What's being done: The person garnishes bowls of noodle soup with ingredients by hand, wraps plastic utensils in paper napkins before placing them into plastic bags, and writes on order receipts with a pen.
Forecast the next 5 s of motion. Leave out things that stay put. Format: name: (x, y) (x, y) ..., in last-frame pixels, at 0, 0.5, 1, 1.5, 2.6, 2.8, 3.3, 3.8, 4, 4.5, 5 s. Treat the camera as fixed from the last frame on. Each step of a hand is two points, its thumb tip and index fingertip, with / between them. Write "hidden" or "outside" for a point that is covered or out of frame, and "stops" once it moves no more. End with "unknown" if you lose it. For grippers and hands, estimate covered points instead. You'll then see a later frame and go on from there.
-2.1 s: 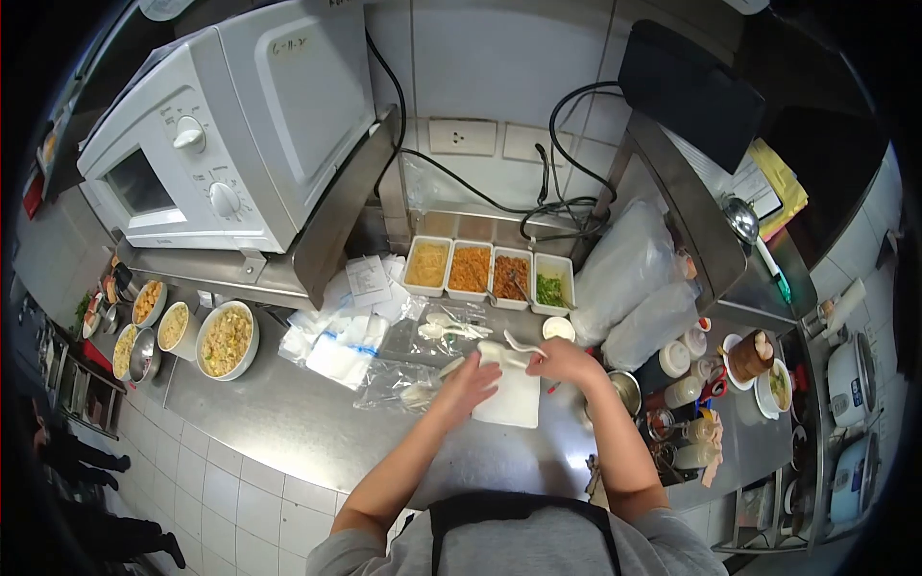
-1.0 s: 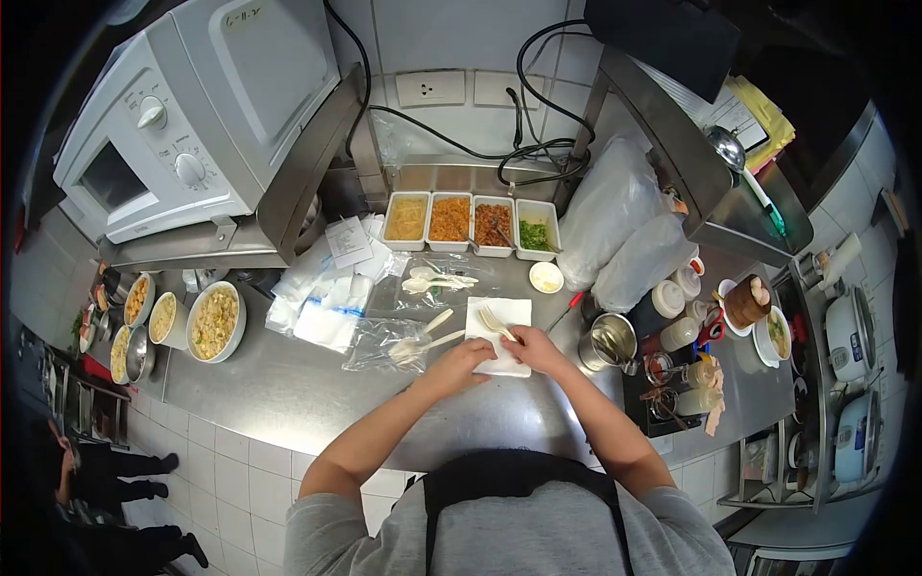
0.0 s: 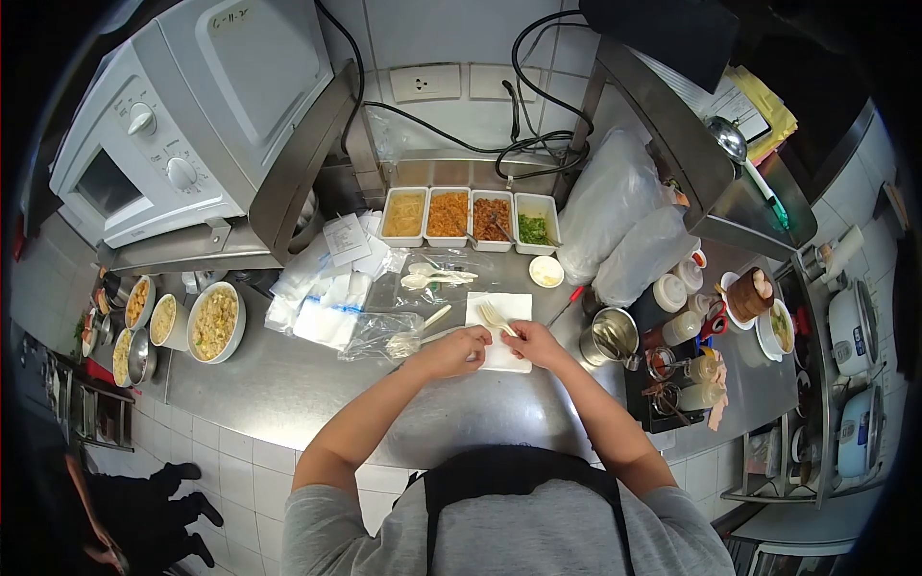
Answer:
white paper napkin: (498, 333) (498, 330) (492, 356) (489, 353) (469, 366) (476, 372) (560, 436) (635, 481) (644, 485) (460, 481) (272, 421)
stack of white paper napkins: (498, 336) (498, 336) (495, 346) (493, 339) (504, 317) stops
beige cleaning cloth: (611, 407) (611, 407) (611, 407) (611, 407) (611, 407) (611, 407) (599, 406) (596, 403) (600, 424) (602, 411) (602, 411)
left hand: (478, 366)/(478, 364) (484, 356)/(483, 353) (483, 367)/(484, 362) (477, 318)/(478, 313) (467, 371)/(465, 366) (472, 374)/(470, 368) (523, 409)/(520, 399) (599, 409)/(601, 397) (596, 416)/(603, 398) (338, 335)/(327, 328) (332, 329)/(323, 325)
right hand: (501, 336)/(510, 345) (501, 337)/(509, 347) (504, 347)/(503, 337) (507, 365)/(494, 353) (512, 345)/(508, 342) (517, 376)/(514, 357) (602, 428)/(610, 416) (633, 451)/(623, 447) (642, 452)/(631, 447) (536, 443)/(523, 437) (387, 410)/(375, 406)

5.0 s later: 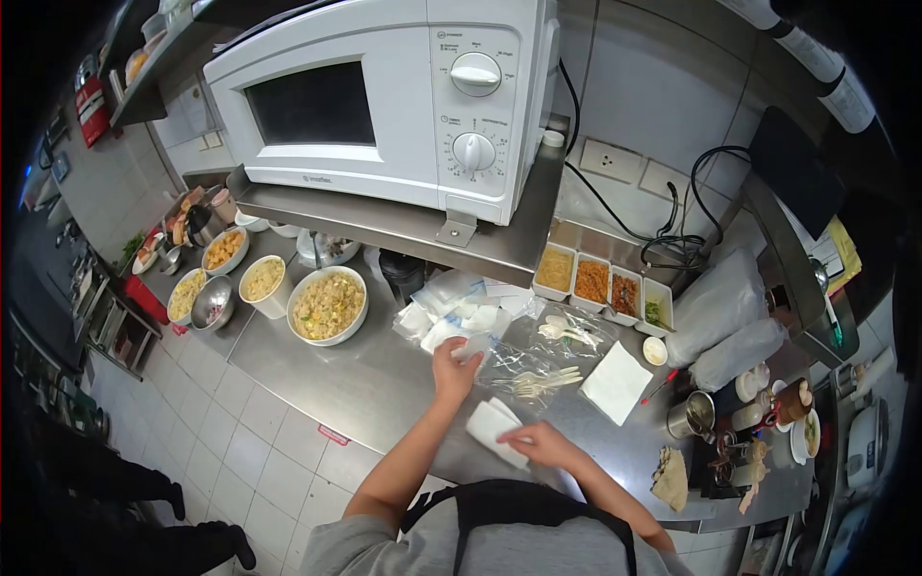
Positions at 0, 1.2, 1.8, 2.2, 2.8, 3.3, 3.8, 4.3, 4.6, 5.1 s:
white paper napkin: (497, 429) (617, 404) (654, 415) (597, 424) (613, 434) (640, 424) (607, 467) (590, 436) (613, 452) (575, 466)
clear plastic bag with blue print: (465, 331) (561, 369) (568, 389) (588, 405) (606, 415) (569, 443) (559, 436) (616, 441) (626, 453) (591, 458)
left hand: (477, 353)/(467, 347) (497, 352)/(503, 355) (512, 371)/(501, 376) (597, 440)/(585, 437) (594, 400)/(592, 401) (601, 446)/(603, 444) (595, 452)/(601, 434) (651, 486)/(667, 469) (592, 416)/(588, 404) (562, 413)/(564, 418)
right hand: (518, 441)/(506, 435) (626, 414)/(619, 419) (648, 437)/(647, 434) (598, 434)/(596, 434) (616, 428)/(610, 428) (633, 443)/(635, 437) (598, 466)/(591, 445) (610, 454)/(593, 416) (640, 466)/(613, 437) (595, 473)/(585, 466)

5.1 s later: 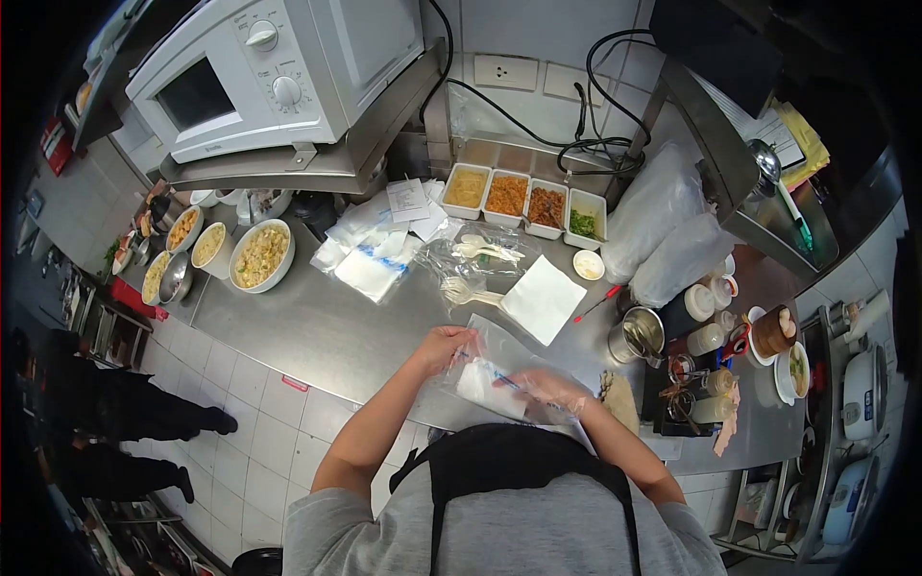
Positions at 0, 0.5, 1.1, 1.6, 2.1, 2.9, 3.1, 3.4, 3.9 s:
white paper napkin: (491, 389) (484, 381) (484, 395) (481, 383) (477, 402) (479, 352) stops
clear plastic bag with blue print: (509, 380) (501, 376) (508, 385) (507, 384) (505, 399) (500, 358) stops
left hand: (474, 331)/(478, 338) (461, 329)/(464, 326) (500, 382)/(490, 349) (515, 394)/(513, 348) (482, 376)/(475, 363) (445, 379)/(448, 372) (445, 346)/(447, 349) (445, 338)/(446, 343) (443, 333)/(442, 335)
right hand: (514, 397)/(504, 390) (505, 400)/(489, 381) (555, 392)/(561, 361) (494, 394)/(511, 348) (538, 375)/(534, 355) (543, 388)/(543, 384) (552, 353)/(559, 356) (546, 357)/(553, 349) (548, 348)/(550, 345)

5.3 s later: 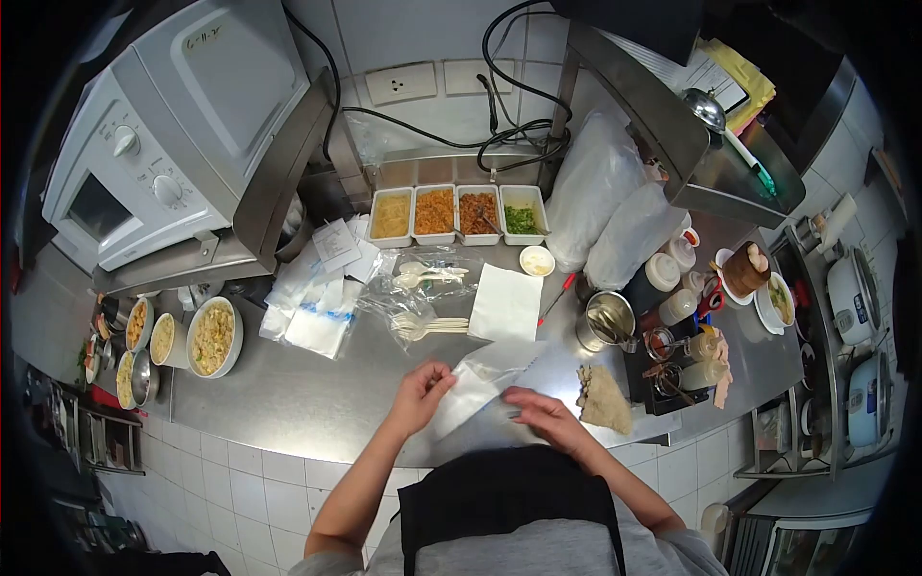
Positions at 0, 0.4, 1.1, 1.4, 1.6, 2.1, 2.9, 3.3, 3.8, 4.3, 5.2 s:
white paper napkin: (464, 399) (461, 400) (515, 360) (531, 344) (523, 343) (540, 343) (520, 350) (509, 352) (504, 376) (494, 382) (504, 390)
clear plastic bag with blue print: (483, 383) (478, 376) (488, 358) (492, 358) (483, 357) (498, 358) (472, 355) (467, 358) (463, 380) (459, 386) (471, 397)
left hand: (454, 380)/(450, 381) (448, 385)/(442, 387) (471, 386)/(478, 391) (445, 417)/(453, 414) (411, 418)/(417, 413) (460, 427)/(472, 407) (392, 357)/(390, 360) (387, 365)/(387, 364) (399, 393)/(418, 389) (447, 405)/(450, 395) (445, 420)/(469, 407)
right hand: (523, 409)/(510, 393) (539, 355)/(536, 325) (531, 364)/(518, 338) (547, 346)/(533, 323) (536, 352)/(520, 329) (551, 344)/(533, 311) (522, 331)/(514, 323) (514, 338)/(508, 332) (503, 352)/(492, 343) (503, 364)/(492, 349) (512, 367)/(499, 350)

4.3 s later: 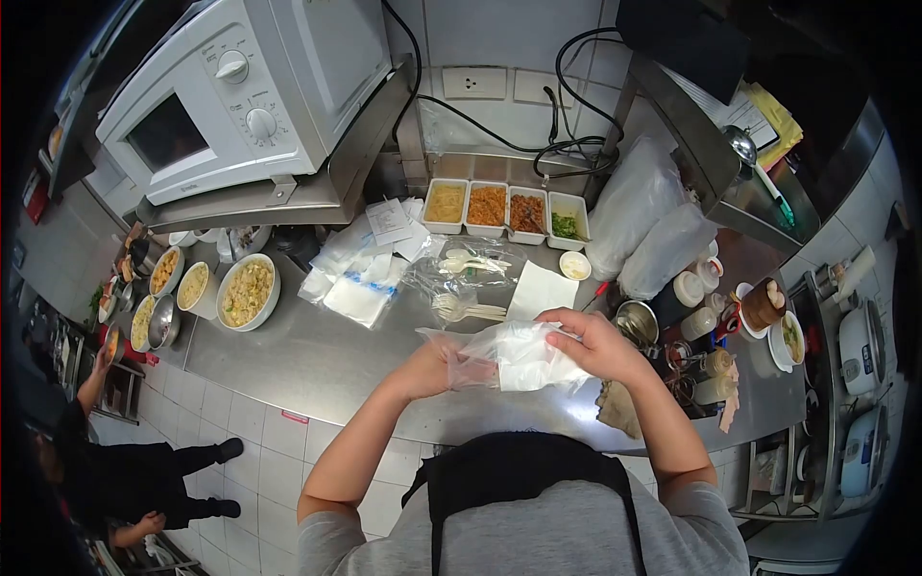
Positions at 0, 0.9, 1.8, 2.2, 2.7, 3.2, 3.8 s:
white paper napkin: (537, 357) (548, 363) (551, 377) (548, 373) (634, 332) (634, 368) (507, 371)
clear plastic bag with blue print: (504, 357) (516, 366) (535, 384) (531, 380) (609, 336) (611, 393) (483, 362)
left hand: (490, 374)/(492, 367) (488, 385)/(512, 376) (505, 433)/(523, 408) (495, 434)/(498, 420) (527, 415)/(526, 410) (578, 419)/(611, 383) (437, 372)/(428, 361)
right hand: (550, 339)/(540, 326) (559, 342)/(547, 326) (560, 348)/(548, 334) (558, 347)/(551, 335) (621, 299)/(603, 272) (632, 314)/(611, 290) (525, 371)/(528, 348)

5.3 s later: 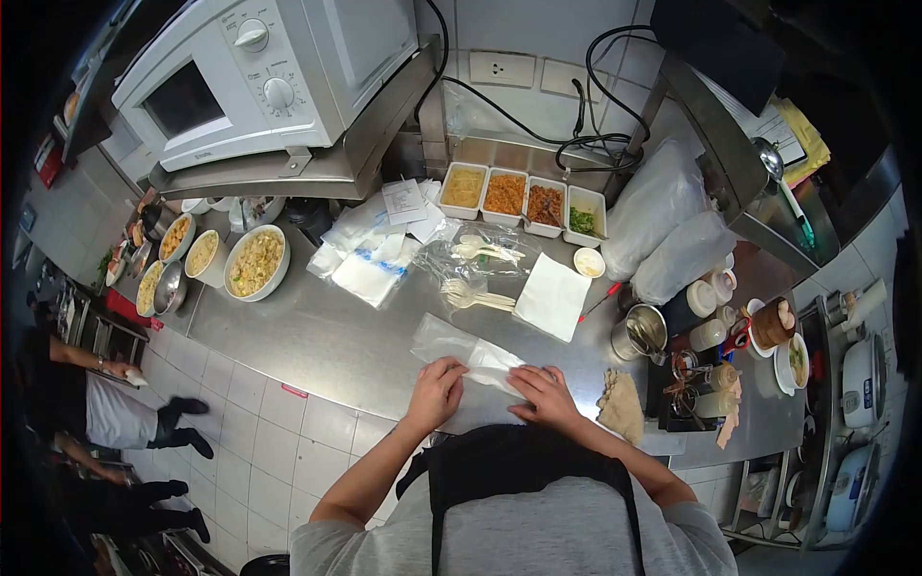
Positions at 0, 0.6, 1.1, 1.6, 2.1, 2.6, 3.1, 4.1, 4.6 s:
white paper napkin: (497, 367) (565, 344) (565, 331) (575, 316) (526, 341) (511, 367) (497, 369) (509, 385) (508, 386)
clear plastic bag with blue print: (470, 356) (536, 361) (539, 341) (533, 314) (497, 342) (485, 356) (476, 359) (487, 372) (488, 371)
left hand: (458, 381)/(464, 371) (404, 368)/(411, 359) (429, 379)/(439, 368) (372, 368)/(340, 355) (422, 346)/(408, 315) (441, 384)/(450, 377) (473, 379)/(479, 349) (477, 403)/(477, 375) (477, 402)/(477, 375)
right hand: (518, 398)/(512, 382) (573, 318)/(564, 303) (588, 310)/(588, 290) (603, 301)/(607, 278) (558, 324)/(554, 309) (555, 396)/(549, 392) (504, 396)/(488, 377) (481, 330)/(489, 322) (481, 354)/(490, 331)

